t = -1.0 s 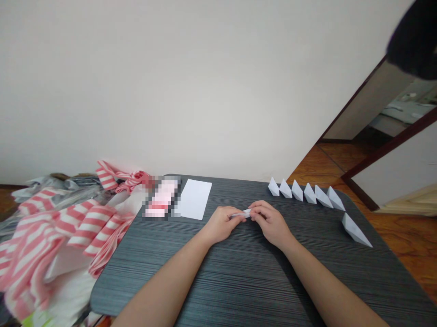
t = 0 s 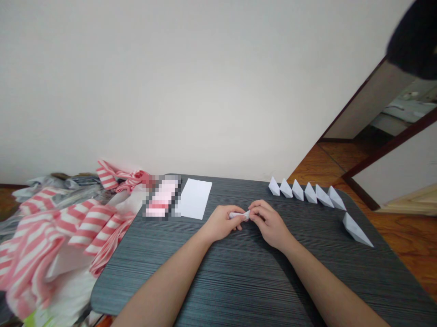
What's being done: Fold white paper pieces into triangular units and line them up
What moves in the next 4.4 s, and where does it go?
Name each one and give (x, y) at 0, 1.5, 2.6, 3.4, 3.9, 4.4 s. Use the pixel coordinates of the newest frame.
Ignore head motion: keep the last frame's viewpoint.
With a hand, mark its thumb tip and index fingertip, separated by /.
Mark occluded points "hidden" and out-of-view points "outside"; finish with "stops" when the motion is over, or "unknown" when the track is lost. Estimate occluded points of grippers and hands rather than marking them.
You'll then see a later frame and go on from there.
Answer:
left hand: (246, 217)/(247, 215) (244, 215)/(246, 218) (244, 216)/(246, 220) (243, 218)/(246, 222) (243, 213)/(246, 220) (239, 207)/(238, 214)

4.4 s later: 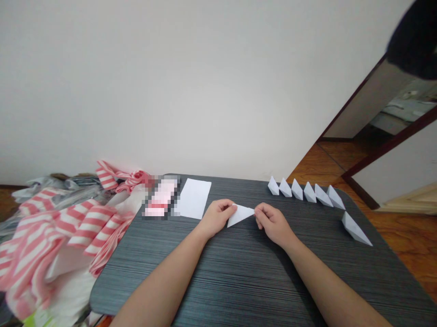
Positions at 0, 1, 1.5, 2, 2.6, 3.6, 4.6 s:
white folded origami paper: (239, 214) (247, 220) (246, 215) (245, 210) (242, 215) (247, 222) (244, 215)
left hand: (238, 206)/(237, 213) (251, 228)/(249, 213) (246, 219)/(244, 207) (238, 209)/(239, 200) (245, 217)/(244, 216) (248, 226)/(246, 230) (244, 213)/(247, 224)
right hand: (257, 211)/(257, 219) (250, 218)/(249, 215) (250, 217)/(245, 207) (256, 215)/(245, 206) (251, 215)/(249, 221) (251, 214)/(249, 220) (252, 214)/(253, 226)

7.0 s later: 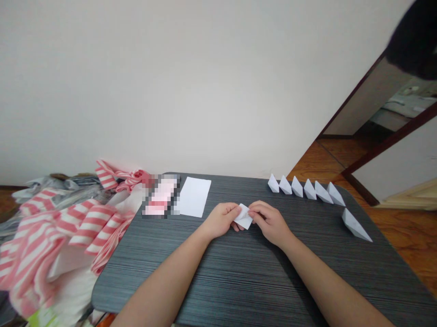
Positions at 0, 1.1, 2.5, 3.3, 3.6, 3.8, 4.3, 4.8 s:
left hand: (242, 208)/(247, 219) (245, 212)/(246, 222) (245, 212)/(244, 220) (245, 213)/(244, 221) (245, 214)/(243, 220) (245, 215)/(244, 222) (241, 207)/(243, 218) (233, 199)/(241, 211)
right hand: (252, 214)/(248, 217) (252, 213)/(251, 215) (249, 214)/(253, 224) (247, 216)/(250, 227) (249, 214)/(252, 227) (249, 214)/(252, 227) (252, 210)/(254, 224) (257, 207)/(258, 222)

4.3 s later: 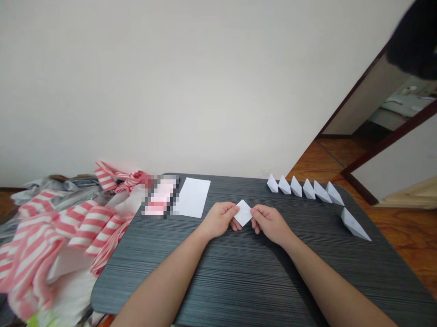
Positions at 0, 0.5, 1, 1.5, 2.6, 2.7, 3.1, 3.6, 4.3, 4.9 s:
left hand: (240, 207)/(243, 218) (233, 199)/(241, 211) (240, 207)/(242, 217) (242, 209)/(242, 219) (244, 215)/(244, 223) (243, 213)/(244, 220) (241, 208)/(243, 215) (241, 210)/(244, 218) (245, 215)/(248, 219) (244, 213)/(247, 219)
right hand: (252, 210)/(254, 224) (256, 207)/(258, 222) (253, 211)/(256, 222) (253, 216)/(243, 210) (249, 215)/(245, 217) (251, 213)/(243, 211) (249, 221)/(242, 216) (248, 223)/(241, 220) (250, 214)/(250, 217) (249, 214)/(246, 218)

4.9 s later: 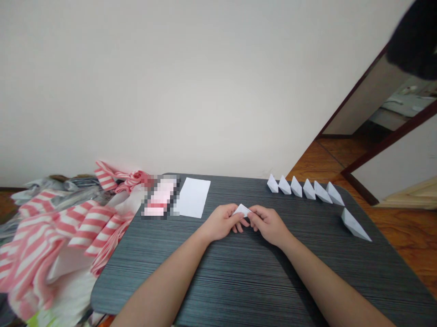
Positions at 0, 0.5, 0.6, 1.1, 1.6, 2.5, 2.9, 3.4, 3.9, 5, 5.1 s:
left hand: (245, 213)/(247, 220) (244, 213)/(245, 221) (244, 213)/(244, 221) (245, 215)/(245, 222) (244, 214)/(244, 221) (241, 208)/(244, 217) (241, 207)/(241, 216) (240, 206)/(240, 212) (242, 212)/(241, 216) (247, 219)/(248, 211) (247, 218)/(248, 211)
right hand: (250, 215)/(247, 219) (250, 214)/(249, 225) (249, 214)/(249, 224) (248, 215)/(249, 226) (248, 215)/(250, 224) (252, 214)/(251, 223) (250, 216)/(250, 225) (249, 217)/(246, 213) (248, 217)/(244, 208) (249, 216)/(241, 212) (248, 217)/(241, 211)

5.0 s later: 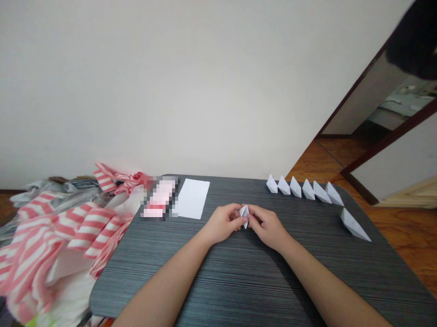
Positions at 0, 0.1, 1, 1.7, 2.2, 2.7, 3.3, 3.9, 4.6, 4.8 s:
white folded origami paper: (244, 215) (244, 215) (242, 212) (242, 215) (243, 217) (242, 219) (245, 221) (244, 220) (243, 211) (242, 207)
left hand: (247, 220)/(248, 212) (247, 219)/(248, 211) (245, 217)/(244, 214) (246, 219)/(247, 226) (247, 221)/(246, 228) (250, 223)/(247, 233) (246, 214)/(245, 221) (244, 213)/(244, 221) (235, 202)/(237, 207) (233, 200)/(233, 202)
right hand: (249, 217)/(241, 213) (248, 218)/(241, 212) (252, 218)/(242, 206) (249, 217)/(250, 225) (247, 217)/(248, 224) (248, 216)/(246, 222) (248, 216)/(248, 223) (248, 214)/(248, 221) (254, 208)/(253, 213) (256, 206)/(253, 208)

